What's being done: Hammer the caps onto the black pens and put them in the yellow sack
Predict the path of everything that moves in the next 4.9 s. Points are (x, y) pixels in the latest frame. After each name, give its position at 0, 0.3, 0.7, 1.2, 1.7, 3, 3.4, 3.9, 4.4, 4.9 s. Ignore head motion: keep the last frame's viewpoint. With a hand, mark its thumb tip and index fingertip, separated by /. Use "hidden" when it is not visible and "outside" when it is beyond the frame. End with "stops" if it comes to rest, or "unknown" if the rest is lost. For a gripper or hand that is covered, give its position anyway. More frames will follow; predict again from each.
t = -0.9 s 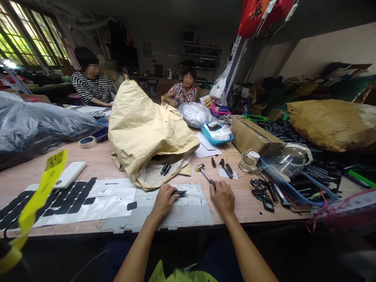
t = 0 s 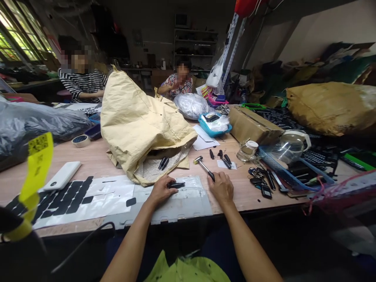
small hammer with black handle: (207, 170) (210, 168) (195, 192) (191, 191) (195, 186) (210, 176) (209, 176) (209, 176) (203, 182) (193, 193)
black pen: (165, 164) (165, 164) (165, 164) (165, 164) (165, 164) (165, 164) (166, 162) (164, 163) (178, 184) (177, 185)
left hand: (176, 190)/(176, 183) (176, 188)/(177, 184) (178, 187)/(178, 184) (179, 187)/(180, 184) (180, 187)/(180, 184) (188, 250)/(189, 239) (166, 164)/(167, 164) (163, 167)/(165, 166) (179, 188)/(179, 184) (179, 188)/(180, 184)
right hand: (211, 176)/(211, 177) (212, 177)/(212, 177) (197, 204)/(193, 193) (198, 203)/(191, 189) (200, 195)/(194, 183) (209, 178)/(207, 172) (208, 178)/(206, 172) (208, 177)/(206, 172) (206, 188)/(201, 181) (199, 201)/(192, 192)

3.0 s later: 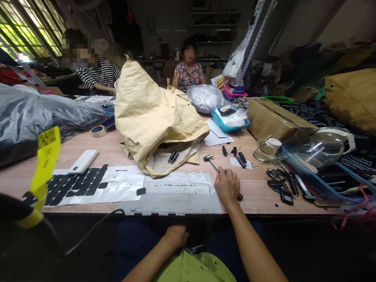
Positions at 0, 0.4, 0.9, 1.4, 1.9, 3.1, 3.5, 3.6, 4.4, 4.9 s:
small hammer with black handle: (220, 172) (219, 172) (219, 172) (213, 178) (201, 188) (218, 172) stops
black pen: (175, 157) (176, 155) (173, 156) (186, 178) (185, 179) (197, 236) hidden hidden hidden hidden
left hand: (193, 241)/(195, 231) (175, 157)/(176, 157) (172, 160)/(174, 159) (187, 182)/(187, 178) (187, 181)/(188, 178) (197, 243)/(199, 237) unknown
right hand: (219, 174)/(218, 169) (218, 174)/(216, 168) (218, 174)/(216, 168) (215, 185)/(210, 177) (207, 196)/(200, 187) (217, 171)/(216, 166) stops

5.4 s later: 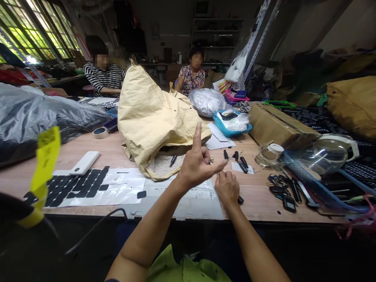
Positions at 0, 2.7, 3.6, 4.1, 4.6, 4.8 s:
right hand: (218, 176)/(218, 170) (220, 180)/(218, 178) (221, 179)/(219, 178) (220, 179)/(218, 178) (220, 179)/(218, 183) (220, 178)/(218, 179)

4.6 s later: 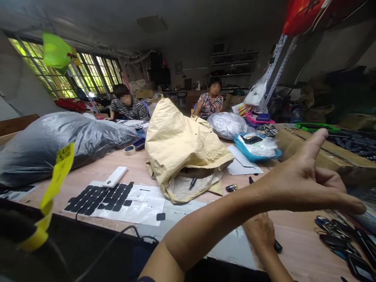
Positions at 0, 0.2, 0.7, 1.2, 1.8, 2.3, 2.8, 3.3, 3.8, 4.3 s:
right hand: (246, 212)/(245, 217) (247, 210)/(245, 211) (245, 208)/(243, 201) (247, 209)/(244, 202) (246, 209)/(244, 201) (247, 209)/(244, 202) (247, 210)/(244, 202) (246, 208)/(244, 204) (246, 209)/(244, 204) (246, 209)/(243, 201)

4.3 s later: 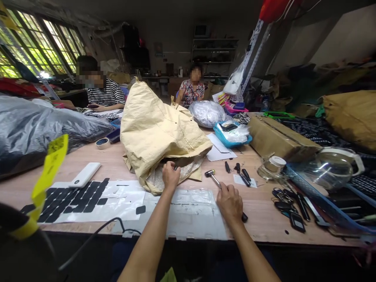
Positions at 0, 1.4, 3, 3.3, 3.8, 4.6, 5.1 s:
small hammer with black handle: (223, 190) (204, 211) (227, 187) (227, 189) (227, 189) (227, 189) (225, 187)
black pen: (175, 167) (189, 197) hidden hidden hidden hidden hidden
left hand: (178, 169)/(177, 165) (190, 200)/(191, 197) unknown
right hand: (221, 190)/(219, 184) (211, 218)/(203, 205) (226, 188)/(223, 182) (226, 187)/(224, 182) (225, 188)/(223, 182) (224, 188)/(221, 182) (222, 186)/(220, 181)

